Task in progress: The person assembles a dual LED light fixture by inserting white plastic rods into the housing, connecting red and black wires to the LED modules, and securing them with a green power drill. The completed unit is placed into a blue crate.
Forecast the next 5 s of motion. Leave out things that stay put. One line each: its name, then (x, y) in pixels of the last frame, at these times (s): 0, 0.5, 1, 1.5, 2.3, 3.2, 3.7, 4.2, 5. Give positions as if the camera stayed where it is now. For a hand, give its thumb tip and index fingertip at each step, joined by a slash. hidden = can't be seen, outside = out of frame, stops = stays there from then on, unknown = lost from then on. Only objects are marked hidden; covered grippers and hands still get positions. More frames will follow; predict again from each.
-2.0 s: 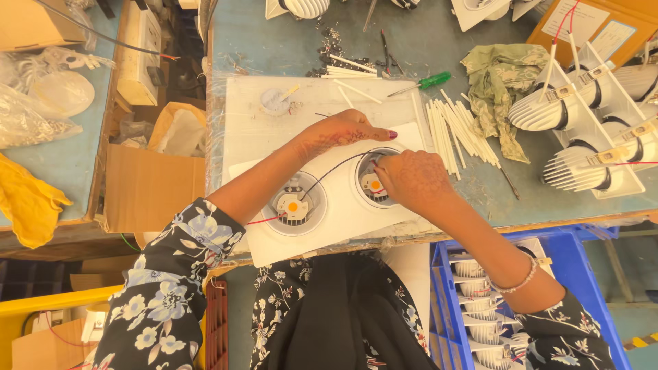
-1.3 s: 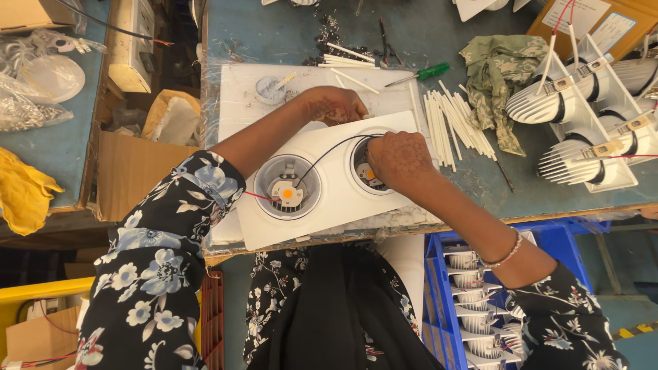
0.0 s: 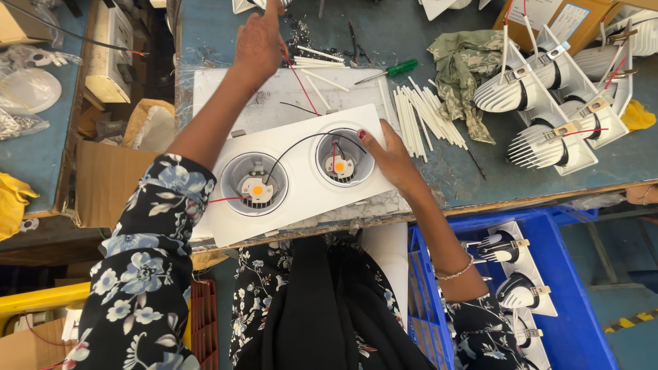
white dual LED light fixture: (298, 174) (291, 180) (286, 180) (290, 172) (289, 173) (292, 186) (301, 181) (302, 181) (298, 186)
thin white plastic sleeve rod: hidden hidden (414, 133) (404, 20) (379, 25) (335, 103) (340, 99) (344, 95) (341, 99)
left hand: (277, 45)/(281, 10) (344, 120)/(335, 132) (342, 85)/(348, 90) (346, 65)/(359, 62) (349, 64)/(360, 66) (341, 74)/(322, 59) (349, 67)/(330, 54) (347, 65)/(336, 55) (351, 78)/(338, 62)
right hand: (364, 137)/(363, 126) (358, 144)/(359, 136) (417, 144)/(424, 144) (406, 31)/(401, 21) (374, 40)/(368, 36) (352, 122)/(331, 127) (343, 123)/(334, 125) (342, 118)/(341, 121) (339, 122)/(332, 123)

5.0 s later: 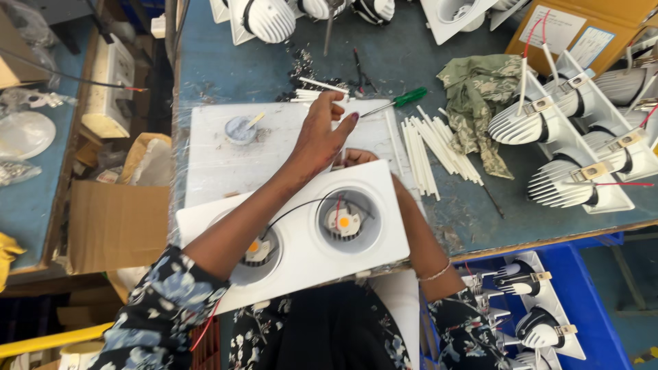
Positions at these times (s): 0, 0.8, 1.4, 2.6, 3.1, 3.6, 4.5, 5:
white dual LED light fixture: (298, 236) (281, 237) (280, 236) (297, 220) (299, 220) (292, 223) (290, 230) (278, 236)
thin white plastic sleeve rod: (344, 139) (357, 135) (359, 132) (341, 146) (344, 145) (338, 144) (328, 146) (351, 130)
left hand: (355, 118)/(341, 97) (351, 128)/(341, 108) (356, 149)/(342, 148) (343, 145)/(326, 155) (340, 150)/(321, 151) (337, 157)/(318, 156) (343, 213)/(335, 195) (362, 195)/(350, 180)
right hand: (343, 165)/(335, 164) (346, 157)/(339, 161) (344, 169)/(335, 167) (327, 183)/(329, 189) (332, 181)/(320, 183) (325, 177)/(313, 183) (322, 193)/(308, 184) (340, 179)/(321, 165)

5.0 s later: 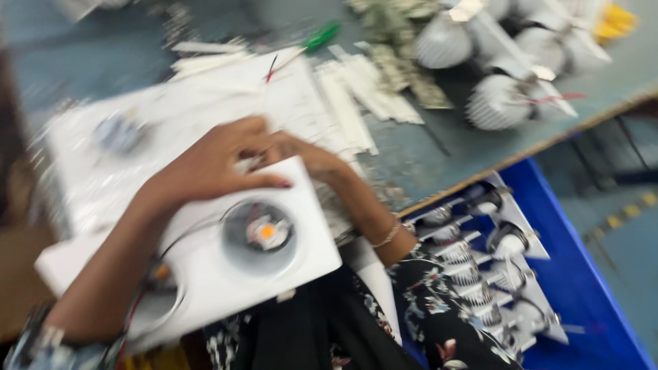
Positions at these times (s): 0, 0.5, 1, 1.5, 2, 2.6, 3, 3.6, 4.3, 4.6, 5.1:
white dual LED light fixture: (203, 259) (214, 246) (217, 244) (208, 245) (210, 241) (213, 244) (204, 236) stops
thin white plastic sleeve rod: (262, 106) (209, 132) (132, 157) (39, 190) (49, 250) (59, 318) stops
left hand: (284, 190)/(269, 172) (288, 179)/(261, 162) (292, 174)/(264, 158) (289, 175)/(260, 158) (289, 169)/(271, 148) (280, 171)/(258, 143) (257, 216)/(247, 215) (251, 220)/(248, 208) (250, 212)/(248, 203) (249, 200)/(249, 200) (250, 217)/(252, 218)
right hand: (265, 168)/(243, 153) (264, 144)/(253, 138) (290, 182)/(280, 161) (280, 186)/(270, 159) (276, 188)/(261, 162) (294, 174)/(299, 172) (292, 183)/(294, 180) (274, 221)/(269, 215) (266, 211)/(261, 203) (263, 206)/(262, 198) (269, 209)/(264, 201)

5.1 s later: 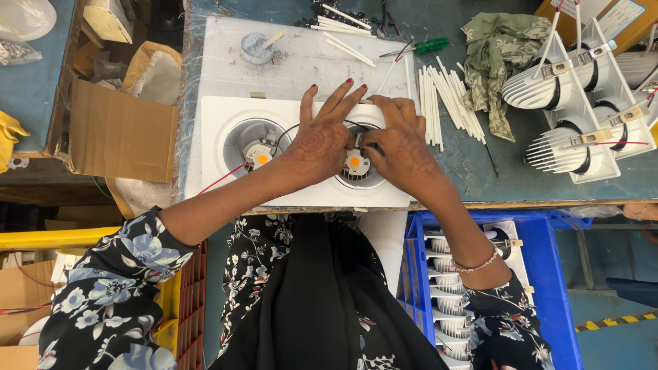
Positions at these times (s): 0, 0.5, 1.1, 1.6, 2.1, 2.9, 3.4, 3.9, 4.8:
left hand: (342, 158)/(343, 159) (340, 156)/(343, 160) (343, 159)/(341, 158) (344, 155)/(348, 156) (342, 144)/(352, 143) (341, 130)/(356, 131) (356, 141)/(358, 137) (352, 141)/(347, 138) (343, 136)/(347, 133)
right hand: (366, 155)/(365, 147) (369, 157)/(366, 150) (366, 164)/(370, 160) (365, 159)/(368, 156) (444, 132)/(433, 131) (391, 123)/(394, 120) (369, 150)/(373, 140) (359, 151)/(362, 144) outside

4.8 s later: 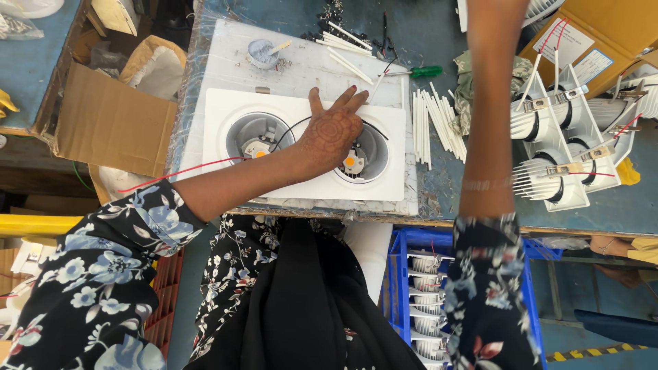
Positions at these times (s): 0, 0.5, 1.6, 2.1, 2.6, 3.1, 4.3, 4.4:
green power drill: hidden hidden (488, 56) (484, 55) (482, 53) (474, 52) (435, 49) (423, 49)
left hand: (341, 141)/(345, 138) (340, 139)/(349, 131) (343, 136)/(347, 133) (342, 135)/(346, 133) (343, 135)/(347, 133) (341, 149)/(332, 155) stops
right hand: outside outside (537, 77)/(474, 39) (518, 73)/(458, 43) (523, 67)/(463, 35) (533, 63)/(465, 30) (465, 58)/(439, 21) (448, 57)/(426, 21)

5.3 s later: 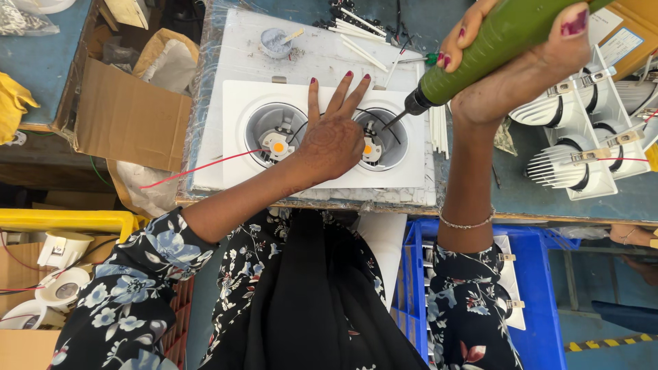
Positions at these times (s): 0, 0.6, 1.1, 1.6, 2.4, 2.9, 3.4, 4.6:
green power drill: (496, 43) (489, 50) (483, 53) (466, 58) (449, 58) (463, 54) (474, 54) (492, 53)
right hand: (586, 36)/(493, 17) (578, 45)/(489, 24) (571, 51)/(486, 26) (549, 50)/(466, 29) (493, 64)/(438, 40) (518, 52)/(446, 44) (549, 35)/(476, 25) (549, 58)/(475, 27)

